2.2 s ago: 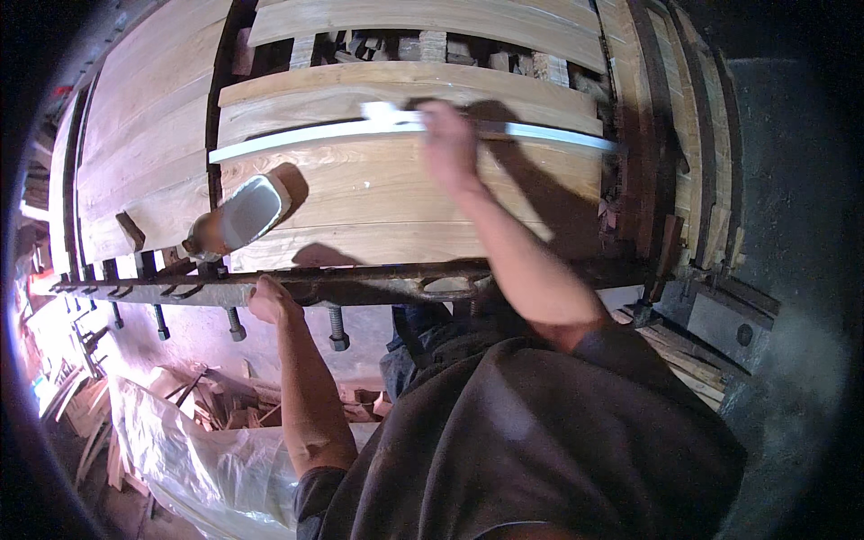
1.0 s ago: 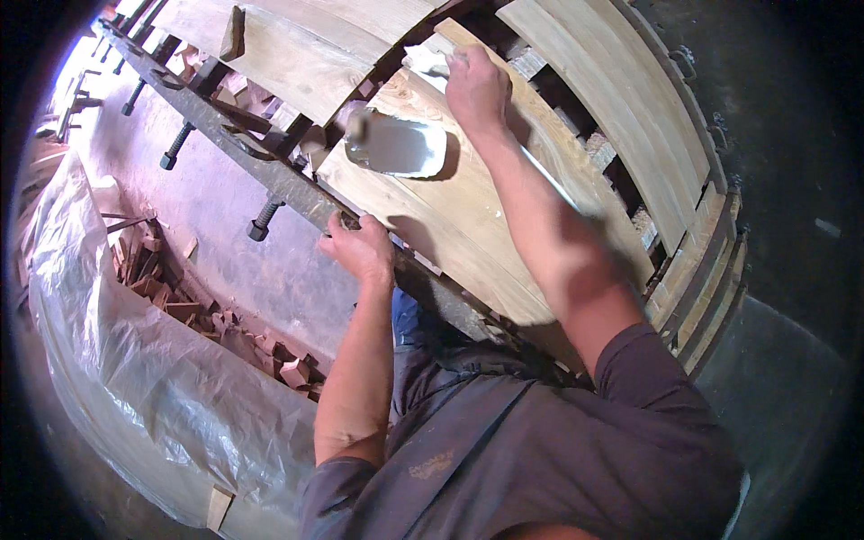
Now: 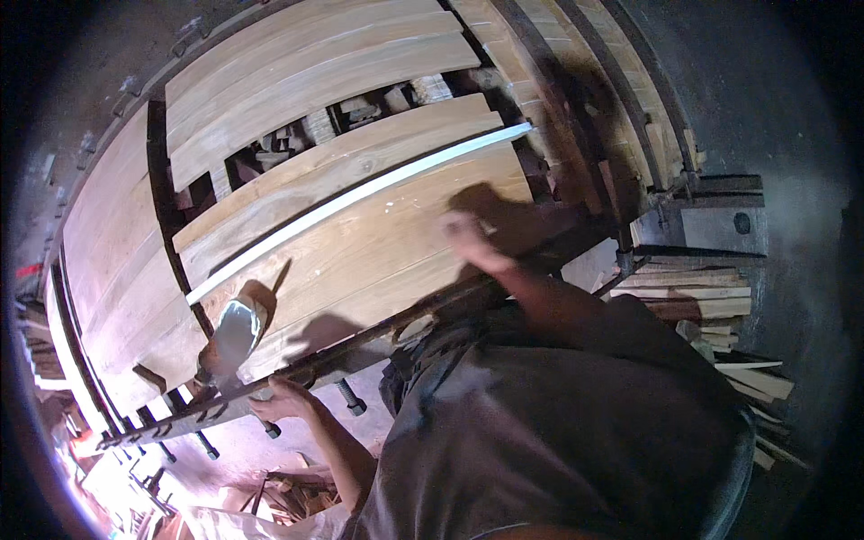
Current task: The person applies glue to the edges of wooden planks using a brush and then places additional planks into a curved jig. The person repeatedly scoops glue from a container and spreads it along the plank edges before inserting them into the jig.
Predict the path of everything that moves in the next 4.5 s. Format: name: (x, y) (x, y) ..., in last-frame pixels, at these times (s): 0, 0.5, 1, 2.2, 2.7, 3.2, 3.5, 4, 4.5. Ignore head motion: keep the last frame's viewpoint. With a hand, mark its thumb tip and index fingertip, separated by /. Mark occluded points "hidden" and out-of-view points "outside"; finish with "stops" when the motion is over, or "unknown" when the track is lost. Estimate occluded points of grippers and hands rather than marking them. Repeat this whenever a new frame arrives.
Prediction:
pale wooden plank: (354, 197) (356, 218) (347, 212) (320, 160) (331, 143) (308, 143) (304, 140) (309, 131) (309, 131)
narrow tan wooden plank: (324, 154) (324, 154) (324, 154) (324, 154) (324, 154) (324, 154) (324, 154) (302, 179) (325, 168)
left hand: (266, 373)/(251, 394) (180, 308)/(167, 323) (162, 296)/(175, 295) (181, 213)/(166, 211) (181, 207)/(174, 203) (184, 204)/(174, 201) (186, 197)/(180, 196) (275, 196)/(239, 187) (343, 308)/(325, 284)
right hand: (439, 231)/(433, 224) (528, 163)/(534, 152) (530, 142)/(531, 135) (503, 98)/(502, 98) (481, 75)/(487, 70) (488, 77)/(491, 74) (494, 74)/(498, 75) (493, 89)/(498, 87) (486, 106)/(484, 103)

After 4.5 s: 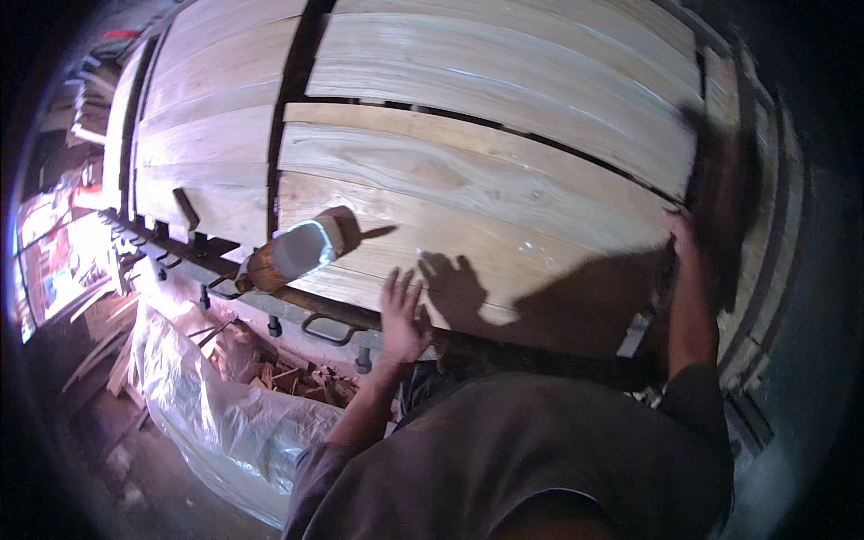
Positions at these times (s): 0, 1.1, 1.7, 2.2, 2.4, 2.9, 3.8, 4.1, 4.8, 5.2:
glue brush: (331, 247) (331, 247) (331, 247) (331, 247) (331, 247) (331, 247) (319, 239) (332, 220) (324, 205) (302, 161)
narrow tan wooden plank: (489, 136) (479, 173) (494, 221) (475, 204) (480, 193) (453, 182) stops
left hand: (422, 306)/(422, 278) (466, 189)/(478, 161) (435, 232)/(444, 192) (460, 224)/(470, 222) (477, 228)/(483, 218) (297, 325)/(281, 318) (295, 288)/(293, 304) stops
right hand: (663, 210)/(663, 204) (673, 273)/(693, 254) (657, 292)/(682, 270) (650, 297)/(659, 280) (645, 284)/(649, 267) (627, 259)/(628, 232) (322, 233)/(324, 227) (340, 199)/(347, 204) (341, 183)/(337, 196) (308, 149)/(316, 141)

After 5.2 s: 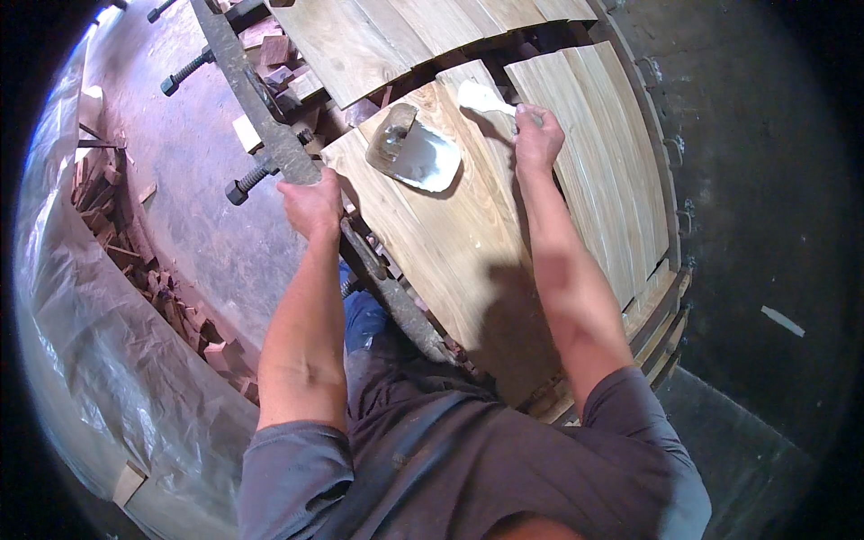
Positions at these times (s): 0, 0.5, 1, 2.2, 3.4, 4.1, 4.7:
glue brush: (499, 105) (509, 137) (531, 208) (560, 304) (474, 84) (485, 111) (545, 267)
right hand: (518, 109)/(521, 110) (524, 137)/(530, 137) (545, 213)/(551, 211) (567, 304)/(573, 302) (479, 78)/(488, 73) (493, 107)/(501, 103) (553, 270)/(560, 268)

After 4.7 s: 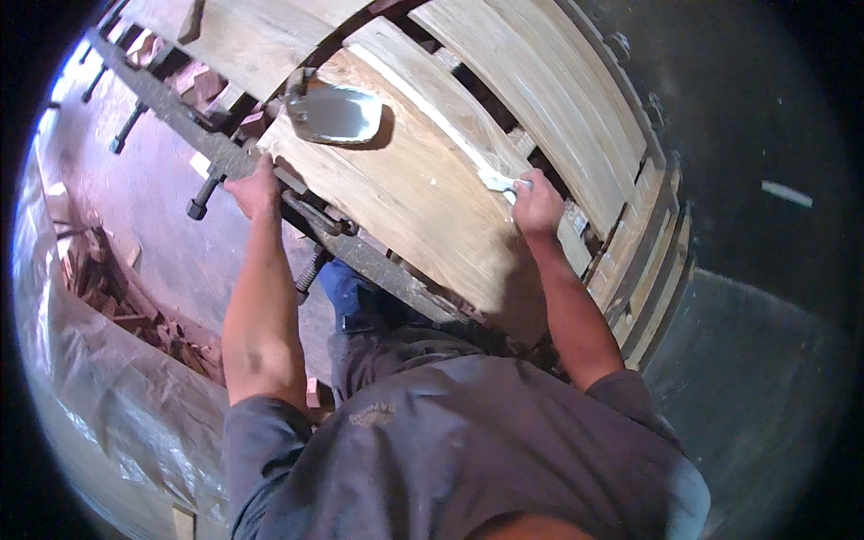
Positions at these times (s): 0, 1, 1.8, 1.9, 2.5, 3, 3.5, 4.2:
glue brush: (509, 184) (456, 108) (380, 92) (366, 107) (388, 128) (528, 218) (572, 281) (594, 310)
left hand: (268, 158)/(238, 180) (291, 181)/(259, 181) (293, 182)/(262, 181) (291, 180)/(262, 180) (288, 180)/(260, 180) (277, 173)/(261, 176) (253, 163)/(242, 172) (255, 153)/(251, 168)
right hand: (519, 184)/(524, 180) (462, 104)/(471, 100) (386, 84)/(387, 75) (365, 124)/(364, 116) (417, 130)/(413, 132) (547, 228)/(541, 235) (578, 282)/(578, 288) (593, 317)/(595, 319)

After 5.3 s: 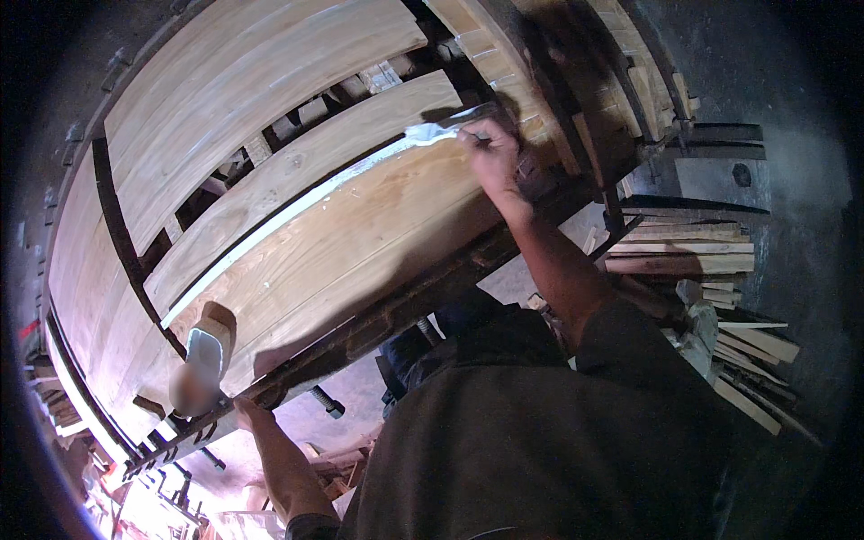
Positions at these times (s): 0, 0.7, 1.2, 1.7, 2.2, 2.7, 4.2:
glue brush: (447, 132) (412, 152) (494, 139) (402, 168) (383, 169) (200, 337) (300, 210)
left hand: (233, 395)/(244, 394) (237, 401)/(241, 404) (256, 388)/(254, 398) (249, 395)/(253, 404) (249, 390)/(255, 393) (254, 387)/(252, 400) (243, 395)/(253, 394)
right hand: (468, 134)/(470, 131) (430, 162)/(433, 159) (501, 161)/(504, 152) (422, 178)/(428, 170) (393, 163)/(397, 166) (199, 337)/(198, 328) (319, 203)/(323, 197)

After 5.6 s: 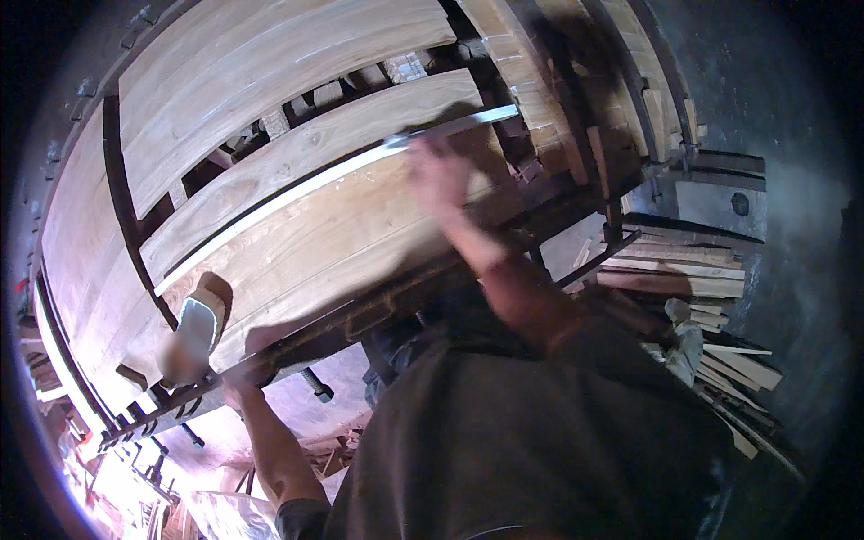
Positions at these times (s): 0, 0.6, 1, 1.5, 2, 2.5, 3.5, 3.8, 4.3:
glue brush: (402, 140) (531, 114) (317, 179) (194, 252) (153, 280) (233, 234) (213, 305) stops
narrow tan wooden plank: (321, 180) (321, 180) (321, 180) (321, 180) (321, 180) (321, 180) (328, 196) (332, 214) (300, 156)
left hand: (224, 370)/(232, 371) (240, 368)/(242, 375) (241, 368)/(240, 374) (245, 365)/(242, 379) (242, 368)/(240, 379) (244, 367)/(242, 379) (137, 295)/(135, 305) (147, 291)/(157, 287) (117, 265)/(129, 257)
right hand: (413, 157)/(412, 149) (535, 108)/(542, 106) (313, 187)/(320, 182) (178, 265)/(176, 258) (145, 293)/(142, 294) (225, 244)/(216, 242) (529, 141)/(530, 135) (530, 135)/(530, 132) (506, 74)/(507, 72)

